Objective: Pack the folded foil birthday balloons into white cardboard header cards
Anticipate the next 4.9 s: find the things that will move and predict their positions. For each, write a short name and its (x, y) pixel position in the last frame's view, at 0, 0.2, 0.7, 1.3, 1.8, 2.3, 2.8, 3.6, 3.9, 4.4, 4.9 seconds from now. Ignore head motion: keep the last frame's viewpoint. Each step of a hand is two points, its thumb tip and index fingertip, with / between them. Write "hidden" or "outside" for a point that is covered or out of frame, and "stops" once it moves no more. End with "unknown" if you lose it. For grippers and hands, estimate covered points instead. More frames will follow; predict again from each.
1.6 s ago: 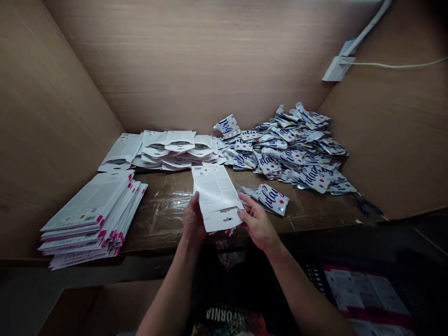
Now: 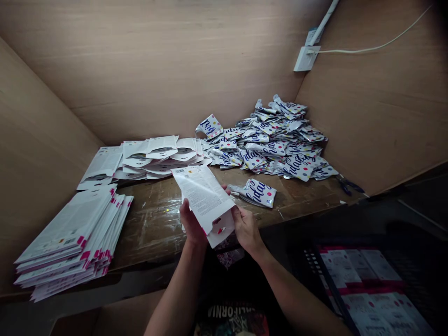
white cardboard header card: (204, 203) (201, 202) (193, 198) (204, 195) (206, 196) (192, 155) (143, 146) stops
white cardboard header card: (183, 211) (183, 211) (183, 211) (183, 211) (183, 211) (183, 211) (191, 206) (200, 197) (199, 198) (197, 197) (203, 197)
folded foil birthday balloon: (258, 193) (258, 193) (259, 212) (222, 219) hidden hidden hidden hidden hidden hidden hidden
left hand: (189, 197)/(212, 182) (185, 194)/(205, 182) (173, 190)/(193, 179) (191, 193)/(212, 184) (185, 197)/(209, 188) (189, 198)/(186, 189) (179, 204)/(180, 205) (188, 195)/(190, 201) (190, 198)/(193, 199) (180, 193)/(205, 187) (180, 192)/(210, 181)
right hand: (229, 207)/(228, 223) (237, 201)/(237, 201) (270, 228)/(255, 217) (223, 228)/(213, 217) (194, 256)/(197, 216) (177, 175)/(184, 177) (188, 180)/(188, 177) (218, 206)/(216, 193) (225, 198)/(221, 201) (225, 202)/(220, 208) (285, 175)/(295, 165)

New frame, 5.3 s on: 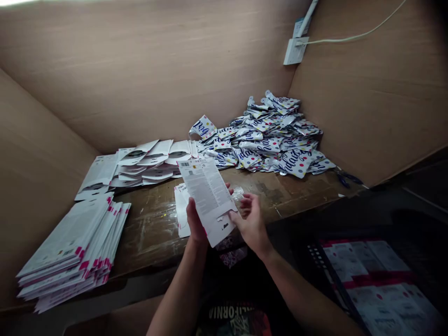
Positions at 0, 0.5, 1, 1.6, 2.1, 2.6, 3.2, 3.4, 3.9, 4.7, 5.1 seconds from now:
white cardboard header card: (209, 200) (212, 197) (213, 203) (192, 204) (202, 195) (205, 197) (195, 200) (176, 168) (111, 161) stops
folded foil birthday balloon: (295, 163) (295, 163) (295, 163) (298, 160) (240, 212) (216, 218) hidden hidden hidden hidden hidden
left hand: (192, 196)/(223, 185) (209, 219)/(224, 192) (208, 220)/(225, 196) (173, 206)/(191, 188) (183, 192)/(204, 182) (182, 195)/(208, 185) (156, 209)/(187, 196) (164, 207)/(175, 195) (194, 209)/(184, 203) (164, 205)/(200, 194) (168, 204)/(206, 186)
right hand: (231, 216)/(239, 202) (236, 212)/(236, 217) (227, 211)/(221, 207) (291, 168)/(291, 170) (255, 226)/(243, 214) (208, 244)/(198, 226) (172, 255)/(170, 228) (153, 196)/(152, 197) (192, 194)/(198, 192) (213, 221)/(212, 220) (214, 221)/(215, 230)

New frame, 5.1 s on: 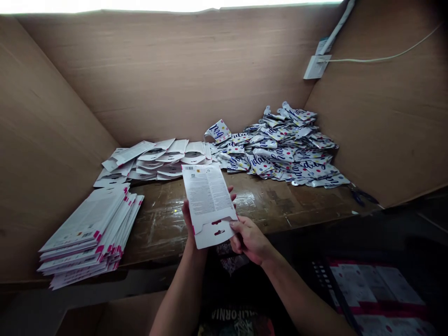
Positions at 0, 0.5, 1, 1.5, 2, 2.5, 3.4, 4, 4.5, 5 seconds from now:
white cardboard header card: (209, 204) (212, 202) (212, 205) (202, 205) (196, 205) (192, 204) (207, 201) (201, 203) (164, 137) (156, 147)
white cardboard header card: hidden (214, 183) (214, 183) (214, 183) (214, 183) (214, 183) (214, 183) (214, 183) (214, 183) (188, 200)
folded foil birthday balloon: hidden hidden hidden (262, 163) (243, 206) (242, 223) (217, 236) hidden hidden hidden
folded foil birthday balloon: hidden hidden hidden hidden (254, 200) (253, 211) stops
folded foil birthday balloon: hidden hidden hidden hidden (250, 184) (249, 194) stops
left hand: (188, 198)/(222, 185) (200, 198)/(222, 188) (197, 195)/(213, 185) (184, 195)/(201, 185) (179, 192)/(195, 184) (173, 194)/(190, 186) (189, 193)/(215, 187) (182, 198)/(203, 188) (209, 203)/(189, 192) (183, 199)/(189, 204)
right hand: (228, 220)/(227, 229) (231, 209)/(225, 202) (233, 208)/(228, 210) (261, 171)/(258, 167) (253, 216)/(248, 212) (252, 235)/(245, 227) (223, 243)/(209, 234) (208, 240)/(202, 226) (164, 161)/(171, 161) (216, 207)/(217, 194)

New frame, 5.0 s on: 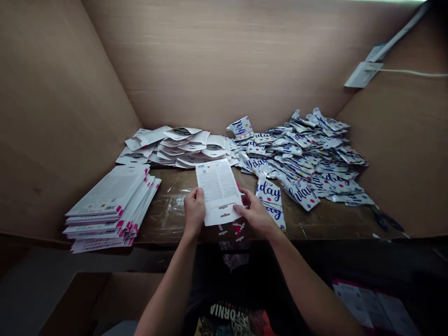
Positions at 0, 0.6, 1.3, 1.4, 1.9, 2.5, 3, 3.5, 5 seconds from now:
white cardboard header card: (218, 191) (239, 204) (224, 193) (227, 191) (224, 192) (222, 188) (183, 135) stops
white cardboard header card: hidden hidden hidden hidden (207, 205) (207, 205) (207, 205) (228, 199) (236, 201)
folded foil birthday balloon: (274, 215) (274, 215) (269, 231) (254, 231) (240, 229) hidden hidden hidden hidden
left hand: (204, 189)/(207, 195) (215, 194)/(239, 189) (213, 184)/(233, 180) (216, 185)/(237, 182) (216, 188)/(241, 187) (208, 187)/(230, 183) (222, 205)/(208, 190) (217, 193)/(213, 197) (220, 197)/(233, 190)
right hand: (236, 203)/(237, 190) (259, 227)/(257, 213) (287, 246)/(278, 241) (274, 250)/(259, 248) (245, 239)/(233, 233) (220, 219)/(218, 205) (177, 156)/(181, 153) (238, 211)/(240, 201) (236, 244)/(229, 227)

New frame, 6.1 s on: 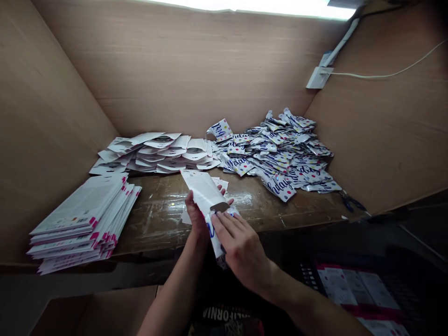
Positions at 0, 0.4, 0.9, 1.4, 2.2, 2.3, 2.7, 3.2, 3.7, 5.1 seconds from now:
white cardboard header card: (205, 194) (193, 197) (192, 197) (204, 192) (203, 174) (189, 145) (126, 141) stops
white cardboard header card: (221, 186) (221, 186) (221, 186) (221, 186) (221, 186) (221, 186) (182, 207) (202, 193) (224, 197) (208, 190)
folded foil birthday balloon: (219, 235) (245, 209) (249, 235) (218, 227) hidden hidden hidden hidden hidden hidden
folded foil birthday balloon: (279, 186) (279, 186) (279, 186) (279, 186) (279, 186) (279, 186) (279, 186) (279, 186) (279, 186) (216, 221)
left hand: (193, 189)/(213, 183) (175, 188)/(194, 179) (174, 188)/(192, 179) (194, 188)/(214, 182) (200, 187)/(206, 184) (209, 197)/(191, 185) (196, 197)/(188, 197) (188, 191)/(188, 199) (206, 192)/(225, 186) (197, 190)/(218, 182)
right hand: (227, 234)/(211, 213) (258, 198)/(254, 189) (253, 238)/(241, 226) (229, 227)/(220, 212) (200, 197)/(201, 198) (183, 166)/(187, 170) (169, 172)/(173, 168) (219, 216)/(222, 197) (244, 210)/(238, 207) (223, 225)/(212, 210)

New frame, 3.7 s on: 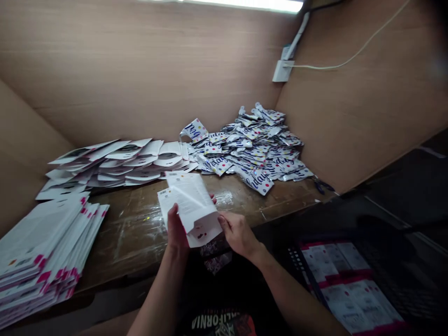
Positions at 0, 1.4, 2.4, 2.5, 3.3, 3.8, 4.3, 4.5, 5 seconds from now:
white cardboard header card: (194, 207) (185, 198) (127, 149) (133, 145) stops
white cardboard header card: (165, 203) (165, 203) (165, 203) (165, 203) (197, 206) (202, 214) (206, 243) (197, 244) (191, 228)
folded foil birthday balloon: (258, 180) (195, 230) hidden hidden hidden hidden hidden hidden hidden
left hand: (178, 203)/(201, 192) (168, 202)/(192, 189) (160, 216)/(162, 210) (166, 219)/(165, 214) (205, 232)/(208, 224) (162, 239)/(162, 235) (173, 243)/(196, 219) (165, 227)/(206, 205) (165, 215)/(200, 197)
right hand: (222, 214)/(217, 211) (202, 234)/(189, 220) (113, 172)/(131, 168) (154, 189)/(170, 188) (214, 201)/(213, 198) (229, 206)/(216, 206) (227, 234)/(222, 230) (217, 244)/(212, 233) (220, 225)/(217, 223)

